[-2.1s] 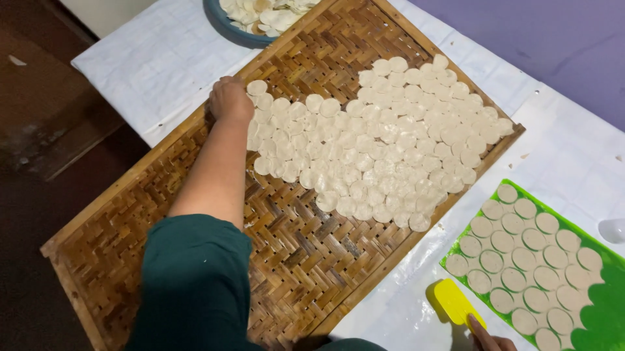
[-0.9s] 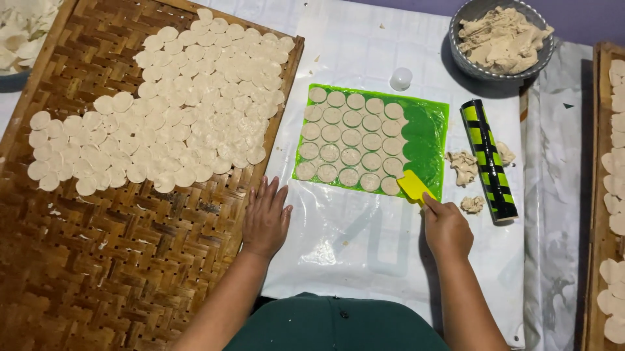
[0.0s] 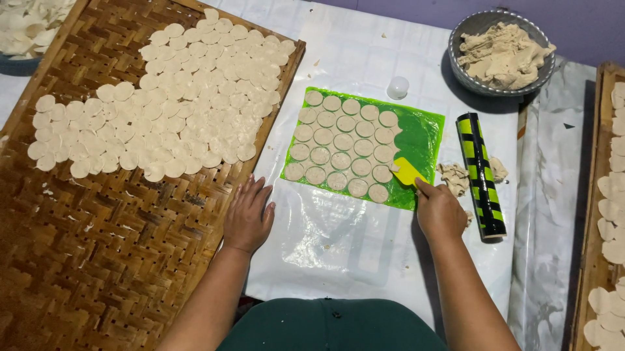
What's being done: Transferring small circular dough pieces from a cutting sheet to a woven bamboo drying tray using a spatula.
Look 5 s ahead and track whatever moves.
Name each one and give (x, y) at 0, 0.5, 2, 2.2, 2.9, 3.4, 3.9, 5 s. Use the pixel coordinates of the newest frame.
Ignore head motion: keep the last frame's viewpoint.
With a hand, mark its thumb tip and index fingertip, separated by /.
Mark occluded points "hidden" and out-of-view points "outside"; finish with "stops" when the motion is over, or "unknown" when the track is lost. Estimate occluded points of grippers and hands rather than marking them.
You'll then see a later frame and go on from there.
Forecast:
yellow spatula: (408, 174) (425, 164) (420, 139) (440, 163) (467, 189) (458, 206) (393, 193) (287, 193)
round dough piece: (382, 174) (382, 174) (382, 174) (382, 174) (382, 174) (382, 174) (382, 174) (273, 181)
dough scrap: (394, 167) (411, 156) (412, 124) (448, 143) (474, 171) hidden hidden hidden
left hand: (272, 204)/(269, 189) (272, 204)/(269, 189) (273, 204)/(271, 189) (273, 202)/(270, 186) (267, 200)/(262, 180) (252, 201)/(245, 173) (251, 201)/(242, 173) (252, 179)/(270, 188)
right hand: (419, 192)/(417, 182) (435, 184)/(434, 173) (425, 161)/(427, 150) (442, 183)/(438, 176) (464, 215)/(462, 213) (461, 234)/(467, 220) (403, 215)/(401, 204) (310, 214)/(298, 198)

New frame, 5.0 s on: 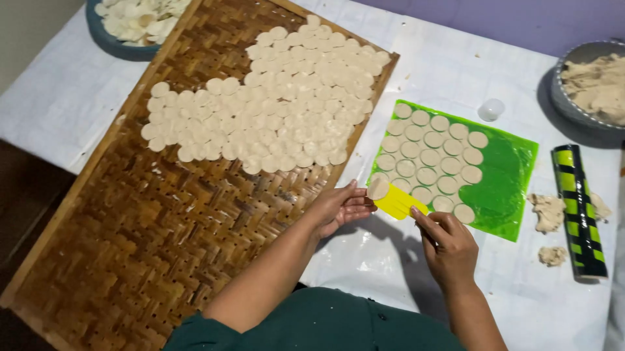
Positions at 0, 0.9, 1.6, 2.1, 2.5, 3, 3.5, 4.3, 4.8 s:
yellow spatula: (398, 203) (362, 199) (383, 206) (384, 208) (465, 207) (486, 234) (474, 222) (378, 197) (398, 203)
round dough piece: (378, 188) (191, 134) (131, 116) stops
round dough piece: (464, 214) (464, 214) (464, 214) (464, 214) (464, 214) (464, 214) (459, 207) (322, 176) (133, 107)
left hand: (354, 183)/(367, 193) (189, 146)/(181, 129) (138, 125)/(123, 96) (144, 140)/(115, 100) (295, 179)/(291, 150) (339, 209)/(338, 181) (349, 206)/(348, 182) (318, 180)/(316, 177) (133, 124)/(133, 106)
right hand: (420, 228)/(413, 210) (384, 223)/(376, 205) (409, 230)/(400, 212) (408, 236)/(399, 215) (475, 233)/(476, 225) (501, 258)/(502, 247) (489, 246)/(489, 234) (399, 219)/(395, 206) (421, 218)/(416, 207)

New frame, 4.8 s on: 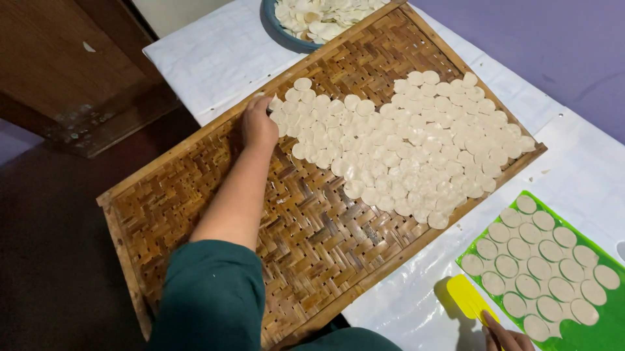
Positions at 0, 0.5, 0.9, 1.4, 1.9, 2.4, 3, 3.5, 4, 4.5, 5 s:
yellow spatula: (469, 298) (472, 296) (474, 295) (581, 350) (589, 349) (592, 338) (475, 315) (471, 314) (496, 326) (595, 339) (594, 324)
round dough piece: (272, 101) (277, 104) (281, 105) (286, 108) stops
round dough piece: (584, 312) (584, 312) (584, 312) (584, 312) (584, 312) (581, 315) (446, 289) (414, 249) (410, 231) (405, 227) (405, 227)
left hand: (265, 116)/(273, 101) (266, 97)/(279, 85) (266, 99)/(270, 70) (373, 200)/(394, 177) (415, 269)/(436, 250) (423, 279)/(442, 259) (438, 276)/(442, 280) (411, 250)/(413, 243) (404, 232)/(405, 219) (416, 263)/(419, 243) (415, 268)/(418, 250)

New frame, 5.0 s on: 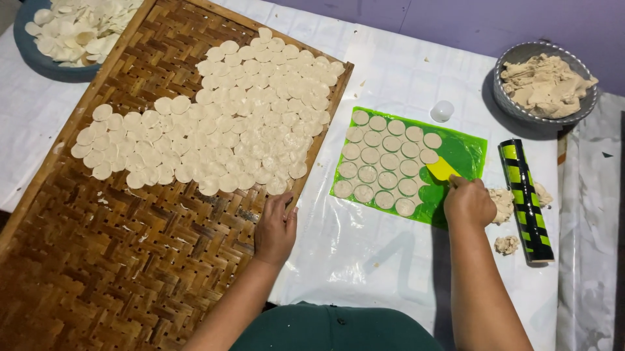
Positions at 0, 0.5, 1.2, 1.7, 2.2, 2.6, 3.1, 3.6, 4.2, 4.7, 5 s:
yellow spatula: (442, 170) (401, 166) (318, 195) (357, 196) (380, 196) (367, 189) (442, 172) (436, 156) (367, 174) (319, 192) (334, 189)
round dough piece: (429, 156) (386, 153) (247, 171) (81, 116) (86, 110) (83, 115) (77, 124) stops
round dough piece: (432, 140) (432, 140) (432, 140) (432, 140) (432, 140) (432, 140) (432, 140) (432, 140) (347, 166) (296, 187) (175, 135)
left hand: (295, 210)/(291, 194) (302, 193)/(311, 189) (245, 169)/(246, 167) (70, 113)/(70, 114) (74, 105)/(76, 105) (106, 116)/(74, 100) (285, 200)/(271, 172) (298, 221)/(286, 192) (301, 187)/(314, 187) (292, 184)/(292, 184) (179, 138)/(179, 131)
right hand: (454, 186)/(451, 181) (415, 189)/(414, 178) (342, 213)/(334, 202) unknown

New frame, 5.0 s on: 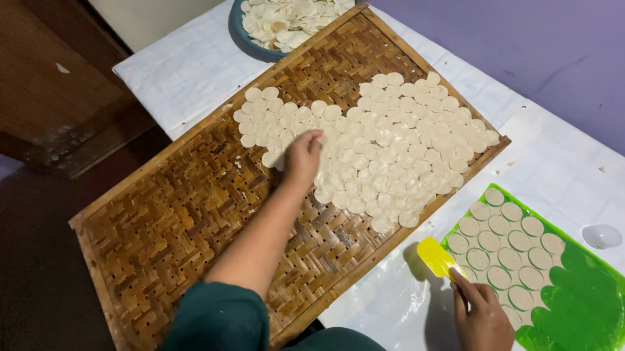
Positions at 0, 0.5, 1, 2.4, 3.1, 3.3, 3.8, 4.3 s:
yellow spatula: (437, 258) (452, 265) (455, 270) (559, 304) (574, 287) (564, 274) (581, 295) (544, 334)
round dough piece: (320, 139) (297, 103) hidden (272, 111) stops
dough scrap: hidden hidden (542, 273) (548, 286) (566, 279) (554, 268) (583, 288) (532, 327)
left hand: (320, 143)/(322, 136) (288, 109)/(302, 99) (292, 117)/(299, 89) (397, 262)/(399, 231) stops
right hand: (454, 288)/(454, 271) (466, 296)/(470, 279) (470, 300)/(474, 283) (562, 328)/(566, 321) (574, 308)/(579, 302) (567, 299)/(571, 292) (583, 326)/(590, 318) outside

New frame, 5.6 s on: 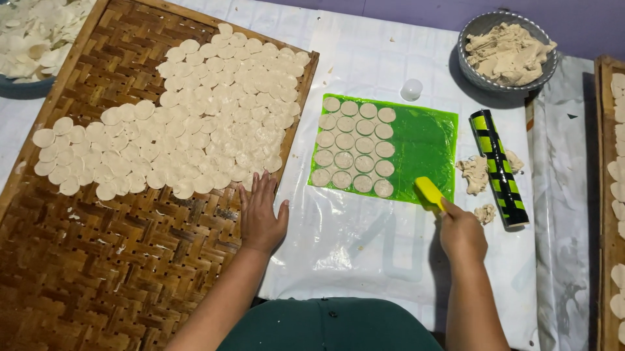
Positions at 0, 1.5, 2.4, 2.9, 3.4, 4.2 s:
yellow spatula: (430, 192) (326, 203) (341, 206) (405, 182) (398, 169) (380, 168)
round dough piece: (384, 168) (306, 199) (229, 192) stops
round dough piece: (385, 149) (385, 149) (385, 149) (385, 149) (385, 149) (367, 158)
left hand: (285, 202)/(274, 178) (290, 194)/(302, 196) (228, 190)/(229, 187) (236, 196)/(231, 181) (275, 215)/(276, 202) (271, 207)/(272, 196)
right hand: (447, 211)/(445, 205) (350, 218)/(340, 204) (363, 226)/(356, 212) (417, 203)/(416, 193) (417, 183)/(409, 176) (395, 186)/(391, 175)

